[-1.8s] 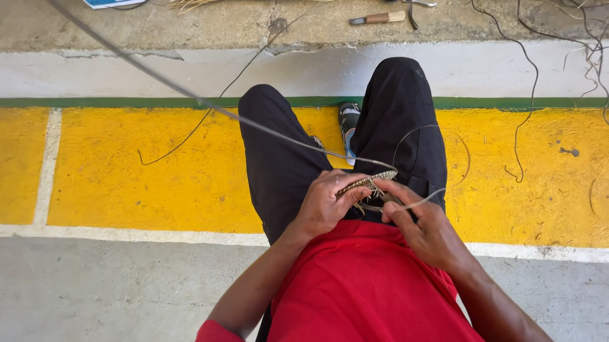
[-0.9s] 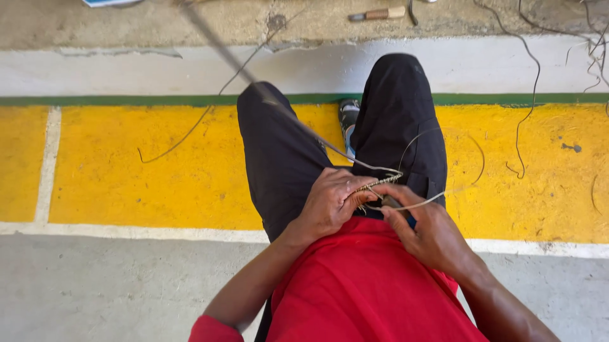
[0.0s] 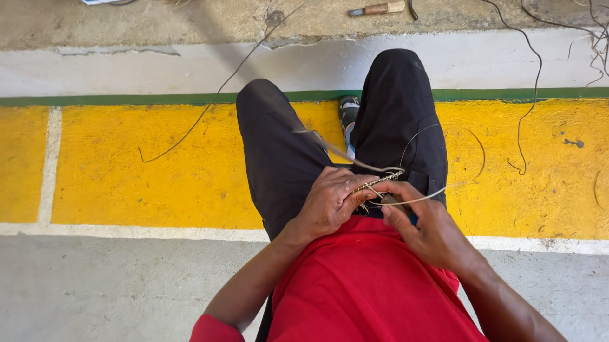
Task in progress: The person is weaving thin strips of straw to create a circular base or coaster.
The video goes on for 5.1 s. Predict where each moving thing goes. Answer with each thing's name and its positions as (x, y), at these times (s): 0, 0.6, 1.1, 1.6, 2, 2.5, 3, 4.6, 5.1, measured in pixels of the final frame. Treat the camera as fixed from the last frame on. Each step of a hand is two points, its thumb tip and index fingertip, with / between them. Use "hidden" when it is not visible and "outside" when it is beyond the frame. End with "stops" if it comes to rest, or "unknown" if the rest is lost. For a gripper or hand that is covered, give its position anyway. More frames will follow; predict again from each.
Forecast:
round woven straw coaster: (377, 181) (376, 179) (356, 170) (324, 144) (342, 168) (349, 192) (363, 200) (356, 180) (357, 183)
blue-handled awl: (396, 203) (389, 196) (394, 204) (391, 223) (388, 219) stops
long pale straw strip: (435, 194) (435, 194) (430, 202) (388, 105) (402, 90) (384, 126) (403, 169) (394, 133) (383, 67)
left hand: (371, 196)/(376, 176) (373, 192)/(376, 174) (344, 168)/(344, 159) (292, 135)/(298, 125) (313, 164)/(317, 153) (337, 203)/(330, 188) (353, 201)/(355, 193) (356, 156)/(356, 157) (356, 163)/(360, 154)
right hand: (384, 212)/(380, 189) (383, 205)/(374, 186) (384, 212)/(386, 187) (386, 229)/(390, 215) (371, 169)/(374, 160) (373, 220)/(372, 204) (377, 212)/(378, 202) (523, 153)/(577, 107) (396, 182)/(402, 176)

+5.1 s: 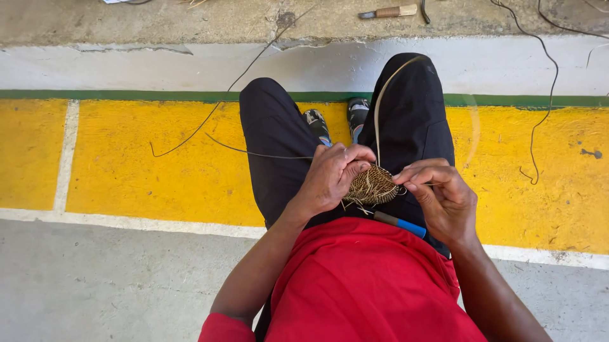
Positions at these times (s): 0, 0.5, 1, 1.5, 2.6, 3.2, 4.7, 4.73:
round woven straw coaster: (370, 185) (375, 187) (373, 185) (369, 186) (364, 199) (374, 211) (380, 198) (380, 198)
long pale straw strip: (400, 69) (410, 64) (400, 71) (427, 68) (409, 88) (423, 281) (437, 227) (445, 227)
left hand: (369, 164)/(374, 156) (374, 168)/(379, 161) (369, 165)/(373, 159) (368, 167)/(368, 164) (363, 189)/(367, 184) (367, 200)/(366, 195) (374, 189)/(389, 183) (375, 189)/(389, 184)
right hand: (410, 185)/(416, 179) (418, 150)/(426, 141) (396, 173)/(401, 169) (384, 188)/(388, 181) (377, 204)/(380, 195) (377, 201)/(372, 196) (403, 168)/(397, 160) (401, 165)/(393, 156)

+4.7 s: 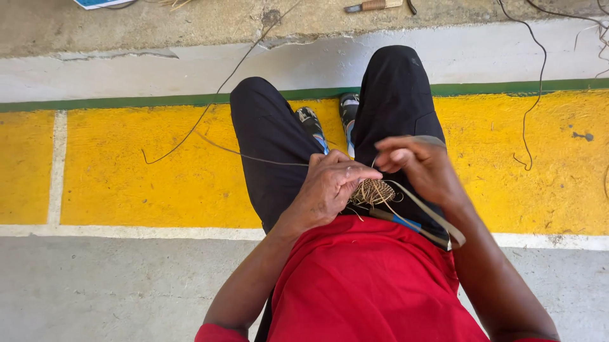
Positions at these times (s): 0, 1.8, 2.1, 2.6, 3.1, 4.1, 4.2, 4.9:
long pale straw strip: (436, 217) hidden (365, 103) (363, 107) (393, 48) (446, 65) (446, 73) (371, 126)
left hand: (364, 182)/(378, 176) (360, 161)/(365, 160) (367, 167)/(368, 162) (361, 163)/(365, 163) (359, 169)/(368, 159) (363, 171)/(372, 157) (361, 173)/(371, 159) (361, 177)/(372, 170)

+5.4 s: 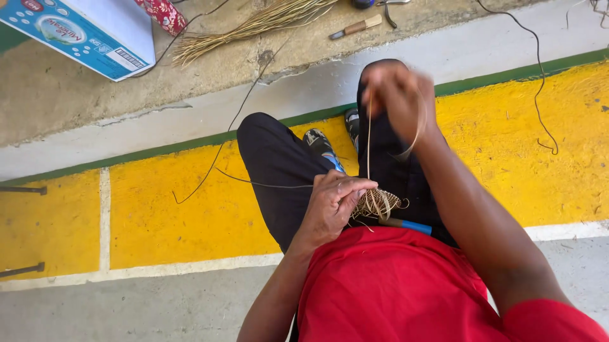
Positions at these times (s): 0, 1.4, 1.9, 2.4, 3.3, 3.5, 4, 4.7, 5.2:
round woven straw coaster: (375, 202) (371, 198) (369, 197) (367, 198) (372, 208) (372, 210) (371, 209) (346, 214) (354, 201)
long pale straw strip: (369, 138) (395, 144) (398, 62) (399, 90) (422, 313) (393, 296) (403, 163) (395, 178) (398, 134)
left hand: (363, 190)/(373, 183) (359, 182)/(368, 179) (358, 182)/(366, 174) (359, 184)/(366, 176) (361, 200)/(370, 190) (361, 203)/(369, 193) (359, 208)/(366, 190) (315, 209)/(311, 209) (337, 190)/(333, 181)
right hand: (374, 82)/(367, 87) (561, 16)/outside (395, 188)/(395, 181) (380, 184)/(382, 179) (372, 185)/(363, 179) (386, 151)/(378, 147) (380, 213)/(375, 195) (384, 227)/(371, 220) (383, 198)/(372, 187)

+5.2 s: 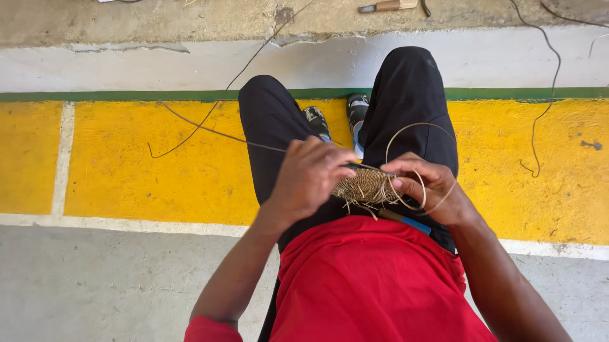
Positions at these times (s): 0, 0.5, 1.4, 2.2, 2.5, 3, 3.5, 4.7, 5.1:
round woven straw coaster: (365, 185) (378, 186) (385, 191) (385, 185) (379, 185) (377, 184) (377, 183) (383, 188) (379, 184)
long pale straw strip: (423, 123) (429, 133) (389, 143) (387, 136) (433, 120) (457, 58) (479, 93) (386, 144) (393, 212)
left hand: (353, 171)/(350, 161) (377, 171)/(380, 168) (374, 178)/(390, 172) (377, 173)/(390, 170) (373, 164)/(382, 153) (368, 167)/(380, 161) (362, 169)/(381, 158) (370, 175)/(385, 170) (371, 168)/(383, 164)
right hand: (392, 187)/(383, 174) (393, 151)/(393, 160) (407, 100)/(397, 112) (404, 65)/(416, 94) outside/(561, 9) (401, 178)/(407, 166) (401, 175)/(403, 170) (409, 124)/(406, 118) (383, 157)/(375, 153)

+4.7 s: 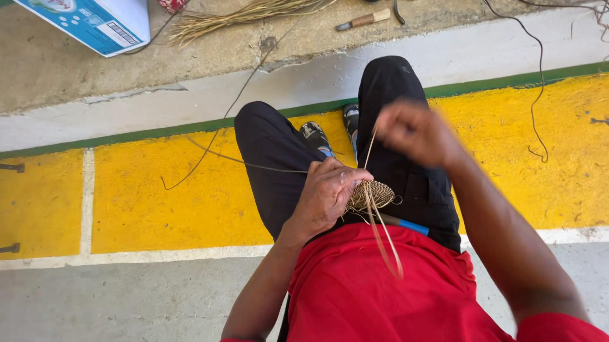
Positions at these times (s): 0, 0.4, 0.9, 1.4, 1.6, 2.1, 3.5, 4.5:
long pale straw strip: (369, 152) (383, 217) (366, 151) (367, 131) (365, 128) (388, 97) (400, 50) (391, 52)
left hand: (356, 183)/(369, 178) (356, 177)/(366, 172) (358, 177)/(367, 171) (362, 175)/(369, 171) (359, 175)/(367, 171) (362, 175)/(366, 170) (357, 172)/(367, 164) (356, 172)/(366, 164)
right hand: (388, 130)/(384, 125) (367, 165)/(359, 162) (379, 135)/(370, 125) (374, 71)/(390, 90) (372, 68)/(385, 81) (439, 111)/(461, 87) (381, 173)/(397, 159) (384, 167)/(398, 152)

